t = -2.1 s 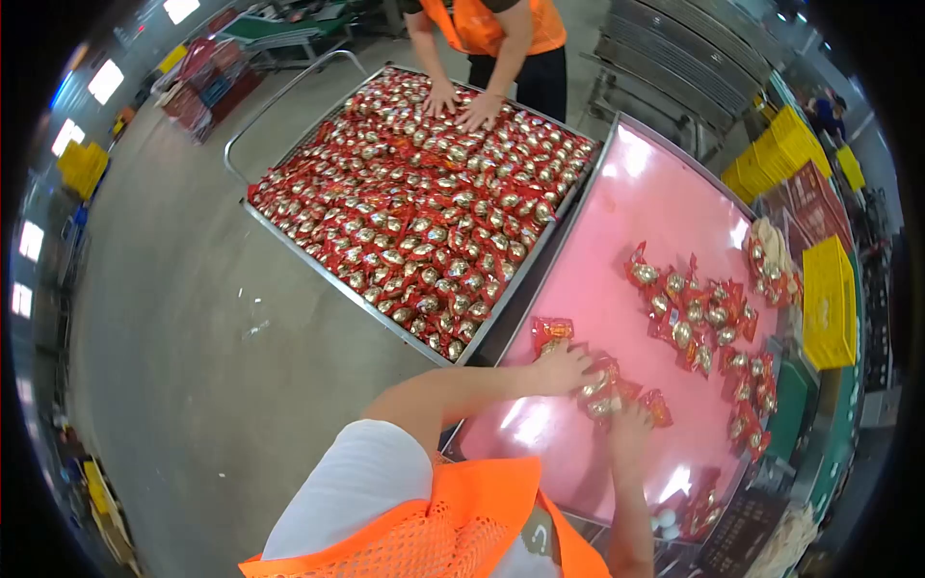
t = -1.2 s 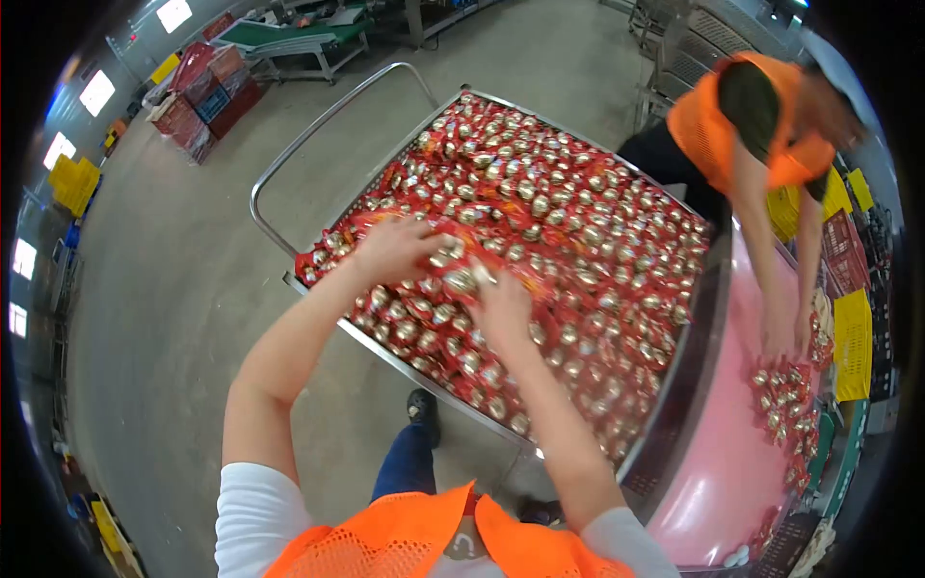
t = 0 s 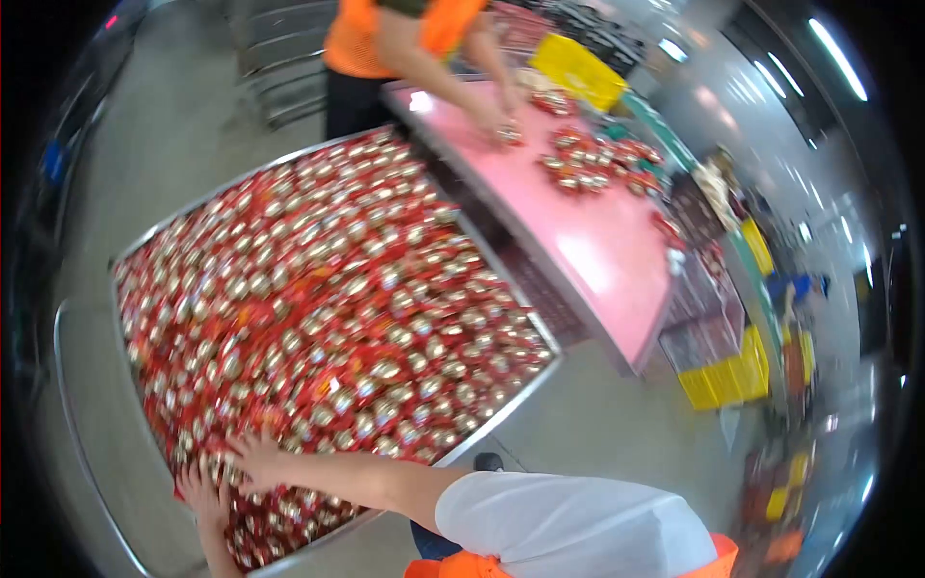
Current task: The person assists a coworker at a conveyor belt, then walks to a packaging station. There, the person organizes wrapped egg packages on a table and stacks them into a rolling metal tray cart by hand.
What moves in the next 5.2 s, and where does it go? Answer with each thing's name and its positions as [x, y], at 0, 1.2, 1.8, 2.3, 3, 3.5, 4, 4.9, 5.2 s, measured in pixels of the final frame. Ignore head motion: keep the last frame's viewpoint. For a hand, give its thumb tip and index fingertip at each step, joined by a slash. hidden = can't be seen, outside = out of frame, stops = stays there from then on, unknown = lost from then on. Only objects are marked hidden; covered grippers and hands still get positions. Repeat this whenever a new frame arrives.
red and gold egg package: hidden [513, 252] [513, 252] [513, 252] [513, 252] [531, 240] [575, 275] [631, 262] [631, 262]
red and gold egg package: hidden [611, 176] [616, 215] [612, 233] [599, 255] [611, 264] stops
red and gold egg package: hidden hidden [615, 179] [626, 203] [639, 237] [635, 248] stops
red and gold egg package: hidden hidden [511, 254] [511, 254] [511, 254] [520, 246] [595, 259] [628, 242] [628, 242]
red and gold egg package: hidden hidden [474, 213] [474, 213] [474, 213] [474, 213] [474, 213] [463, 227] [469, 254]
red and gold egg package: hidden hidden hidden [614, 193] [614, 193] [614, 193] [614, 193] [625, 203] [638, 220]
left hand: [221, 481]/[201, 457] [612, 177]/[601, 157] [617, 222]/[609, 206] [620, 251]/[614, 233] [614, 260]/[599, 241] [599, 226]/[590, 210] [606, 267]/[594, 266] [587, 195]/[570, 188] [586, 220]/[580, 202]
right hand: [245, 493]/[224, 449] [646, 171]/[645, 169] [612, 184]/[612, 175] [636, 222]/[631, 212] [642, 241]/[637, 232] [600, 210]/[599, 202] [636, 244]/[637, 237] [630, 205]/[626, 192] [645, 226]/[647, 211]

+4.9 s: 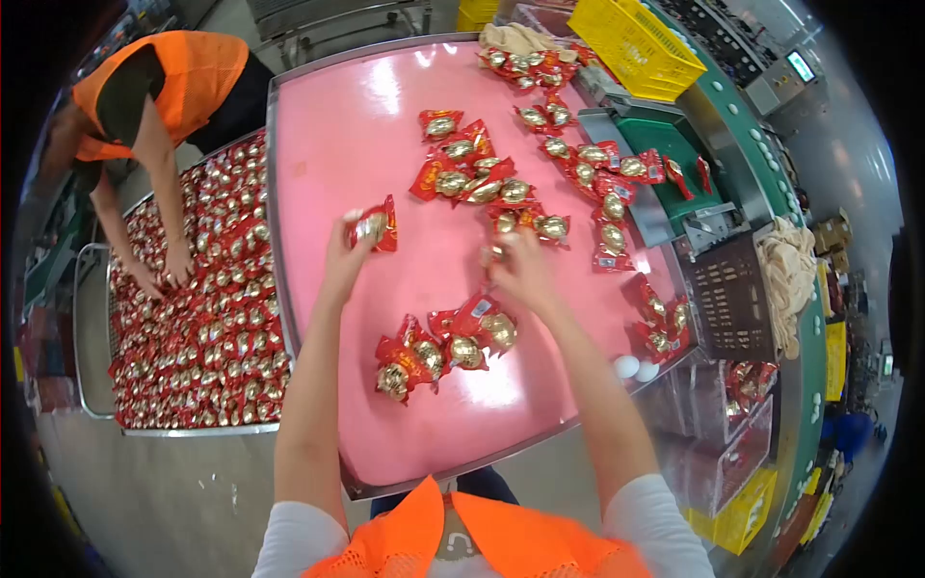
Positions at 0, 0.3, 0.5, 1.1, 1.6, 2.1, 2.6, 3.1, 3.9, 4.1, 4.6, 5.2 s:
red and gold egg package: [396, 373] [396, 373] [396, 373] [396, 373] [393, 354] [402, 351] [399, 355] hidden hidden hidden hidden hidden
red and gold egg package: [461, 344] [461, 344] [461, 344] [461, 344] [461, 344] [461, 344] [461, 344] [445, 346] [135, 351] [153, 341] [157, 341] hidden
red and gold egg package: [491, 325] [491, 325] [491, 325] [491, 325] [496, 332] [486, 325] [485, 337] [460, 325] [152, 350] [168, 339] hidden hidden
red and gold egg package: [373, 227] [363, 261] [354, 241] [362, 336] [338, 331] [340, 330] [350, 330] [374, 303] hidden hidden hidden hidden
red and gold egg package: [496, 257] [535, 294] [523, 275] [527, 305] [536, 323] [542, 321] [514, 316] [495, 312] hidden hidden hidden hidden
left hand: [383, 237]/[370, 219] [348, 280]/[325, 254] [349, 278]/[339, 256] [408, 399]/[398, 360] [410, 383]/[388, 345] [409, 383]/[393, 343] [406, 383]/[389, 343] [411, 358]/[407, 319] [142, 365]/[133, 341] [159, 354]/[154, 331] [157, 352]/[150, 326] [425, 277]/[438, 253]
right hand: [492, 265]/[496, 238] [539, 310]/[556, 283] [531, 303]/[525, 272] [539, 334]/[535, 295] [501, 358]/[522, 330] [490, 346]/[503, 320] [509, 346]/[520, 307] [468, 356]/[445, 322] [162, 359]/[143, 339] [171, 351]/[160, 329] [160, 363]/[156, 332] [597, 227]/[617, 228]

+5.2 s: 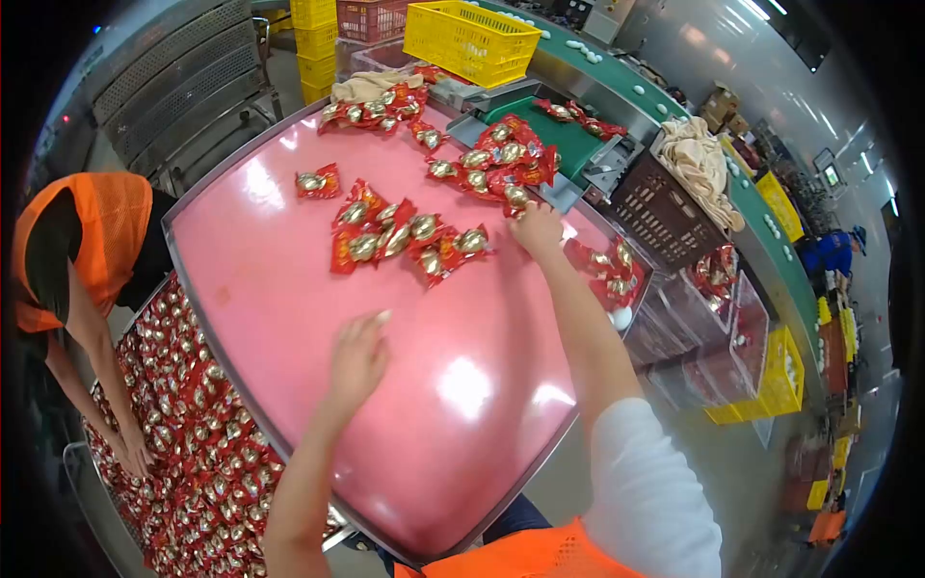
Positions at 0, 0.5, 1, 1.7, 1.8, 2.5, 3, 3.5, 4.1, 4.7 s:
red and gold egg package: [431, 260] [392, 297] [441, 341] [441, 341] [441, 341] [441, 341] [441, 341] [442, 346] [439, 349] [409, 359]
red and gold egg package: [519, 205] [530, 284] [462, 319] [462, 319] [462, 319] [462, 319] [462, 319] [462, 319] [446, 330] [436, 333]
red and gold egg package: [465, 243] [465, 243] [468, 244] [491, 297] [491, 297] [491, 297] [491, 297] [488, 297] [467, 319] hidden
red and gold egg package: [419, 230] [419, 230] [419, 230] [419, 262] [396, 313] [405, 358] [405, 358] [403, 350] [400, 342] hidden
red and gold egg package: hidden [409, 231] [409, 231] [409, 231] [409, 231] [411, 230] [354, 360] [374, 371] [380, 363] hidden
red and gold egg package: hidden hidden hidden [506, 182] [508, 186] [512, 235] [491, 274] [492, 275] [476, 285] hidden
left hand: [383, 342]/[383, 315] [393, 314]/[381, 307] [424, 338]/[405, 358] [420, 270]/[418, 242] [401, 331]/[394, 301] [402, 244]/[395, 218] [372, 377]/[337, 358] [439, 377]/[420, 343] [449, 379]/[436, 334] [398, 384]/[393, 347]
right hand: [510, 220]/[528, 211] [545, 285]/[557, 263] [490, 265]/[483, 241] [515, 206]/[514, 187] [510, 206]/[511, 187] [514, 250]/[514, 230] [509, 312]/[501, 275] [511, 311]/[494, 275] [482, 328]/[453, 304] [461, 359]/[429, 325]

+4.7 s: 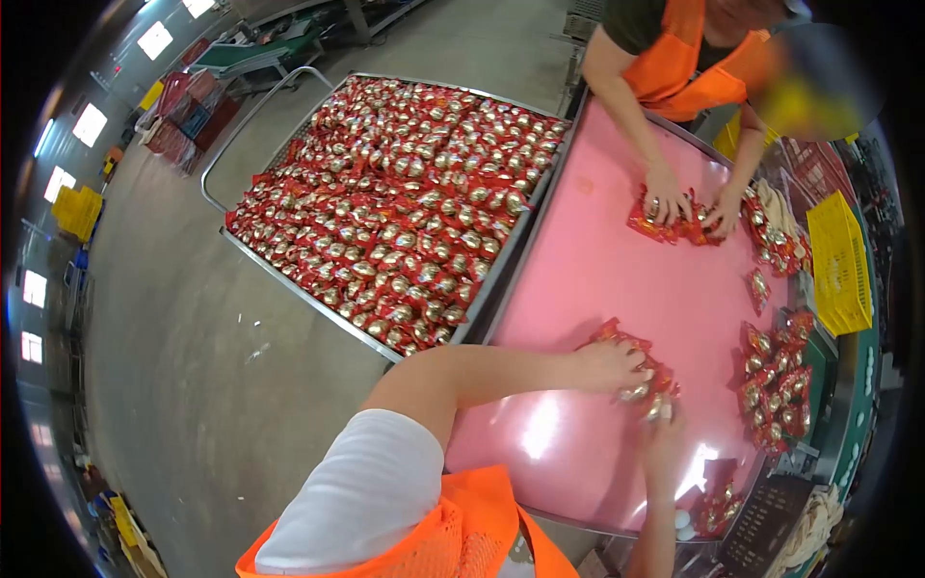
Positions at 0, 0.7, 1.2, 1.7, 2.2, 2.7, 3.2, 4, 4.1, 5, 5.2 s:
red and gold egg package: [633, 386] [273, 161] [278, 172] hidden hidden hidden hidden hidden hidden hidden hidden
red and gold egg package: [655, 396] [293, 167] [294, 181] hidden hidden hidden hidden hidden hidden hidden hidden
red and gold egg package: hidden hidden hidden hidden hidden hidden hidden [537, 453] [538, 454] [580, 438] [580, 444]
red and gold egg package: hidden hidden hidden hidden hidden hidden [735, 435] [727, 429] [729, 420] [604, 451] [605, 460]
left hand: [616, 388]/[646, 371] [265, 172]/[275, 150] [271, 181]/[283, 164] [274, 178]/[283, 156] [421, 251]/[442, 230] [611, 357]/[629, 332] [610, 350]/[629, 329] [531, 360]/[541, 347] [525, 434]/[555, 423] [574, 461]/[577, 429] [568, 417]/[574, 383]
right hand: [646, 427]/[669, 391] [289, 175]/[290, 153] [282, 187]/[298, 171] [274, 185]/[291, 165] [625, 382]/[649, 377] [799, 401]/[814, 403] [723, 379]/[731, 378] [718, 447]/[736, 436] [717, 435]/[732, 427] [594, 467]/[610, 454] [674, 469]/[687, 475]

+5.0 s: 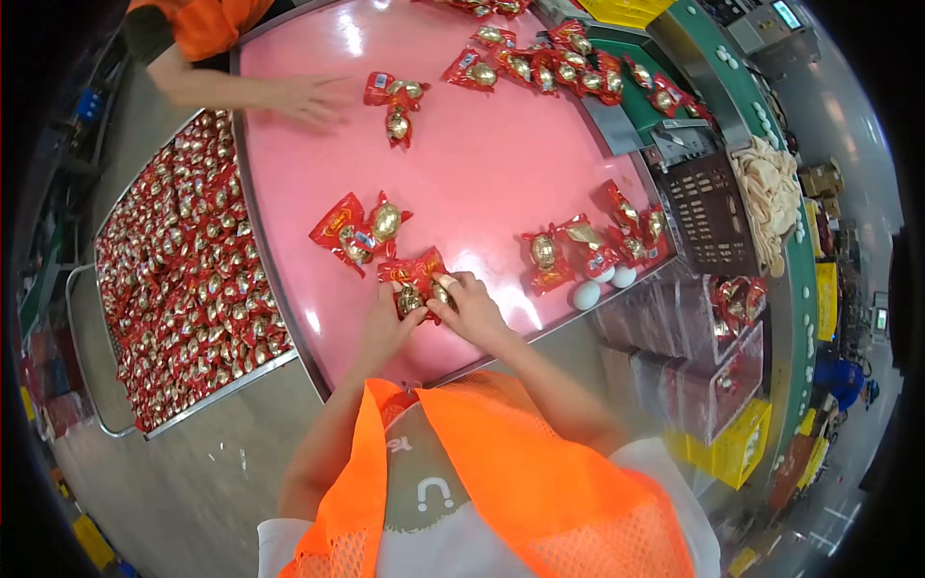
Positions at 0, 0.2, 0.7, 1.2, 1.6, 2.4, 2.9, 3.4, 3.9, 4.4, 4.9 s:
red and gold egg package: [408, 292] [411, 296] [411, 296] [411, 296] [411, 296] [411, 296] [411, 296] [411, 296] [411, 296] [384, 285] hidden
red and gold egg package: [438, 282] [448, 288] [448, 288] [448, 288] [448, 288] [448, 288] [448, 288] [448, 288] [448, 288] [412, 291] [226, 299]
red and gold egg package: [545, 256] [541, 252] [471, 250] [472, 262] [472, 262] [472, 262] [467, 261] [479, 279] [474, 289] [440, 273] [245, 274]
red and gold egg package: [345, 236] [345, 236] [313, 275] [372, 297] [372, 297] [372, 297] [372, 297] [372, 297] [372, 297] hidden hidden
red and gold egg package: [384, 223] [384, 223] [384, 223] [411, 191] [517, 192] [518, 244] [510, 241] [510, 241] [498, 280] [473, 262] hidden
red and gold egg package: hidden hidden hidden hidden [550, 112] [552, 140] [319, 256] [340, 298] [338, 296] [329, 294] hidden
left hand: [418, 313]/[396, 288] [369, 288]/[346, 260] [314, 283]/[310, 279] [360, 330]/[334, 315] [376, 222]/[380, 198] [540, 136]/[550, 116] [318, 276]/[302, 250] [346, 326]/[337, 291] [348, 327]/[339, 291] [395, 318]/[398, 278] [216, 329]/[197, 296]
right hand: [431, 304]/[441, 280] [521, 240]/[545, 233] [452, 262]/[423, 237] [422, 184]/[437, 172] [512, 199]/[522, 181] [520, 254]/[531, 234] [484, 276]/[477, 243] [487, 309]/[472, 291] [494, 307]/[499, 274] [441, 299]/[419, 267] [242, 300]/[211, 278]

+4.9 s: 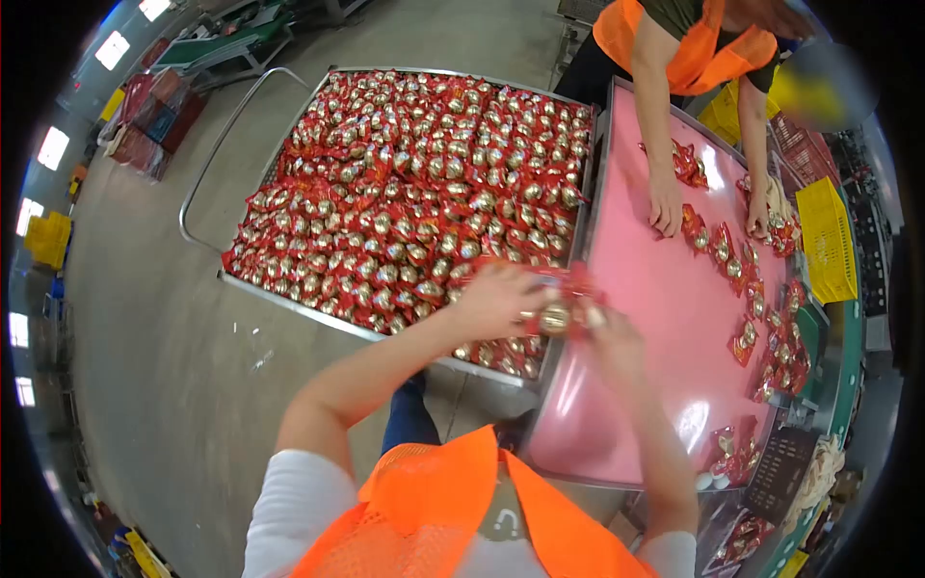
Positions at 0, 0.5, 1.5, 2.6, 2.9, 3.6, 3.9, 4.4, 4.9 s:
red and gold egg package: [554, 312] [379, 200] hidden hidden hidden hidden hidden hidden hidden
red and gold egg package: [585, 311] [404, 207] hidden hidden hidden hidden hidden hidden hidden
red and gold egg package: hidden hidden [755, 299] [755, 299] [755, 299] [708, 330] [704, 358] stops
red and gold egg package: hidden hidden hidden [774, 380] [769, 375] [742, 401] [731, 403] stops
red and gold egg package: hidden hidden hidden [738, 272] [738, 272] [738, 272] [738, 272] [748, 265] [683, 325]
red and gold egg package: hidden hidden hidden hidden hidden [792, 355] [792, 355] [774, 392] [765, 414]
left hand: [527, 329]/[553, 292] [358, 209]/[374, 183] [547, 245]/[558, 217] [717, 377]/[707, 358] [750, 341]/[755, 318] [704, 349]/[720, 328] [720, 345]/[734, 315] [745, 283]/[749, 271] [690, 321]/[684, 312]
right hand: [584, 337]/[585, 298] [394, 209]/[391, 184] [690, 347]/[700, 339] [721, 396]/[731, 382] [772, 372]/[780, 361] [742, 413]/[750, 401] [767, 375]/[775, 367] [774, 395]/[771, 387] [757, 410]/[763, 406]

